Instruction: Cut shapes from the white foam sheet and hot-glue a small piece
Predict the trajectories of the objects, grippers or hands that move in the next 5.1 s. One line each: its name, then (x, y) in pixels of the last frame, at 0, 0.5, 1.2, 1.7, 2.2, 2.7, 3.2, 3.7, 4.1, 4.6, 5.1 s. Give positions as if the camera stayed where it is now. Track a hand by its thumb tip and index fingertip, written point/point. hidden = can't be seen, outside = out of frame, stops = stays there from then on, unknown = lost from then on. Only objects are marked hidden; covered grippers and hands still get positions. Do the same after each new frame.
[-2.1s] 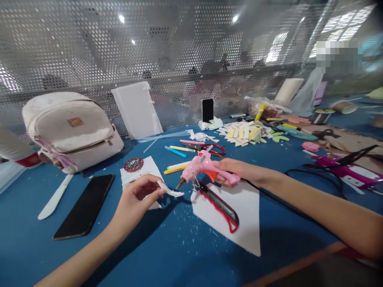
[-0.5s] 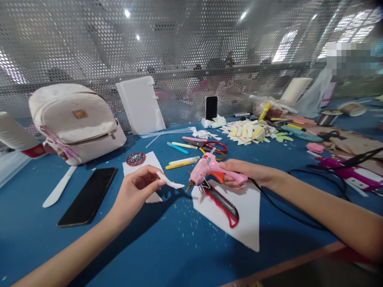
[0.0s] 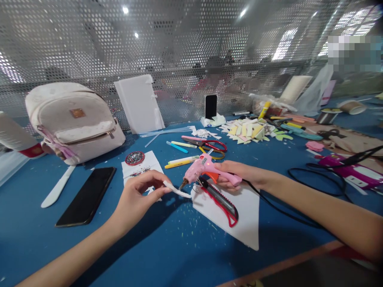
pink hot glue gun: (206, 167) (206, 167) (207, 169) (205, 169) (209, 169) (207, 165) (206, 166) (206, 162) (211, 153) (206, 162) (206, 162)
curved white foam strip: (177, 191) (177, 191) (177, 191) (180, 195) (176, 191) (179, 194) (182, 197) (187, 205) (172, 180) (178, 186) (178, 186)
left hand: (171, 186)/(170, 187) (171, 186)/(170, 187) (170, 185)/(169, 186) (174, 189)/(172, 189) (174, 186)/(170, 184) (177, 188)/(171, 187) (180, 190)/(173, 188) (184, 197)/(179, 195) (172, 178)/(172, 176) (174, 182)/(170, 174) (173, 182)/(167, 174)
right hand: (212, 165)/(224, 181) (213, 167)/(227, 182) (213, 168)/(229, 184) (212, 168)/(228, 184) (214, 169)/(231, 183) (215, 165)/(226, 182) (214, 166)/(226, 183) (213, 161)/(225, 180) (216, 153)/(223, 169) (212, 162)/(223, 180) (212, 162)/(223, 180)

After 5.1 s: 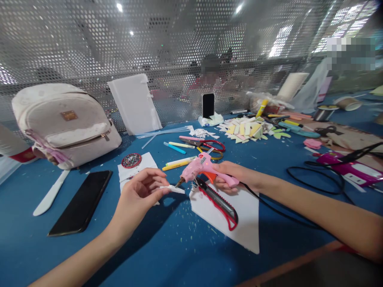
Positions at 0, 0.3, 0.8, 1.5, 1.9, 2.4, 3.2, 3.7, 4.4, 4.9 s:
pink hot glue gun: (203, 164) (206, 160) (206, 159) stops
curved white foam strip: (175, 190) (170, 184) (167, 181) (159, 180) (160, 178) (159, 177) (161, 180) (168, 188) (172, 193) (169, 186)
left hand: (170, 187)/(164, 178) (165, 181)/(156, 173) (163, 178)/(155, 170) (159, 174)/(155, 170) (160, 175)/(155, 170) (159, 176)/(159, 174) (164, 178)/(160, 180) (170, 187)/(164, 185) (175, 192)/(168, 192) (172, 189)/(169, 188)
right hand: (210, 164)/(222, 182) (211, 159)/(223, 178) (212, 159)/(224, 176) (212, 158)/(221, 175) (212, 158)/(219, 174) (213, 156)/(220, 174) (213, 157)/(222, 173) stops

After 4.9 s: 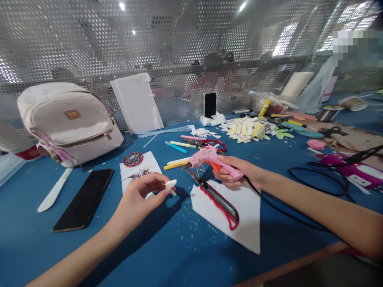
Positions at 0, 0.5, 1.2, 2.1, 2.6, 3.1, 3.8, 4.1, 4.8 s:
pink hot glue gun: (210, 156) (208, 161) (206, 166) (207, 166) (207, 166) (206, 166) (206, 166) stops
curved white foam strip: (171, 185) (181, 192) (181, 193) (181, 191) (179, 189) (180, 191) (179, 190) (177, 187) (172, 178)
left hand: (174, 188)/(170, 187) (173, 190)/(172, 193) (174, 190)/(172, 194) (172, 187)/(170, 193) (171, 188)/(171, 186) (172, 186)/(164, 177) (171, 186)/(163, 176) (170, 184)/(161, 176) (165, 179)/(159, 175)
right hand: (216, 156)/(227, 174) (214, 159)/(226, 178) (212, 166)/(224, 185) (212, 165)/(225, 183) (212, 163)/(225, 183) (211, 165)/(225, 184) (212, 164)/(226, 183) stops

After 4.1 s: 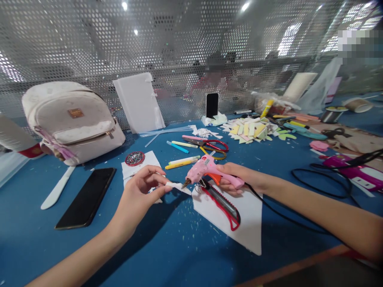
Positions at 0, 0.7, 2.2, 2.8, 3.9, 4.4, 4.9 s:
pink hot glue gun: (209, 166) (210, 164) (213, 156) (214, 154) (215, 154) (243, 141) (268, 150)
curved white foam strip: (179, 187) (174, 178) (176, 178) (173, 188) (173, 198) (173, 198) (177, 199)
left hand: (172, 183)/(163, 176) (168, 178)/(161, 175) (176, 184)/(173, 184) (169, 199)/(172, 184) (174, 187)/(172, 180) (171, 190)/(172, 181) (173, 195)/(177, 185)
right hand: (214, 165)/(229, 184) (215, 163)/(229, 182) (218, 155)/(232, 173) (219, 153)/(232, 171) (218, 153)/(232, 171) (247, 148)/(256, 162) (270, 157)/(286, 170)

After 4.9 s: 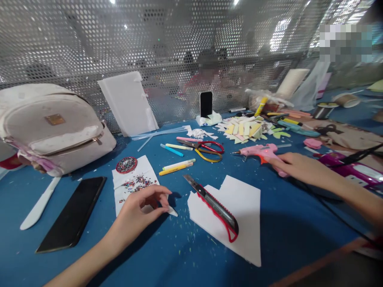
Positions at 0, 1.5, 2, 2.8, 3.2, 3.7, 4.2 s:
curved white foam strip: (171, 210) (172, 206) (171, 204) (174, 190) (174, 191) (170, 193) (167, 191)
left hand: (168, 206)/(171, 195) (167, 201)/(166, 186) (165, 207)/(161, 191) (159, 198)/(151, 189) (161, 200)/(153, 186) (165, 206)/(160, 179) (155, 214)/(160, 185)
right hand: (265, 157)/(282, 171) (255, 202)/(255, 195) (172, 217)/(156, 198) (174, 196)/(165, 186) (174, 198)/(170, 194) (167, 202)/(167, 190) (165, 202)/(176, 201)

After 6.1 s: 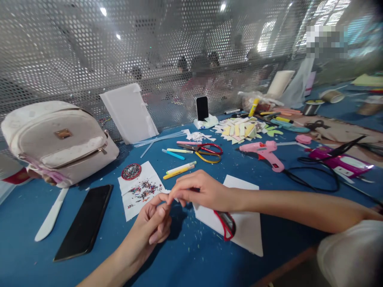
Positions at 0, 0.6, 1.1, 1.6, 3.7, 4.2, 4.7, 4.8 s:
triangular white foam piece: hidden (152, 207) (152, 207) (152, 207) (154, 195) (160, 192) (157, 190) (155, 189)
left hand: (166, 204)/(173, 205) (169, 220)/(169, 212) (181, 233)/(182, 211) (176, 236)/(175, 198) (158, 198)/(154, 200) (162, 195)/(158, 195) (160, 190)/(157, 195) (157, 189)/(154, 195)
right hand: (174, 195)/(170, 205) (166, 246)/(163, 253) (171, 261)/(181, 254) (173, 222)/(179, 220) unknown

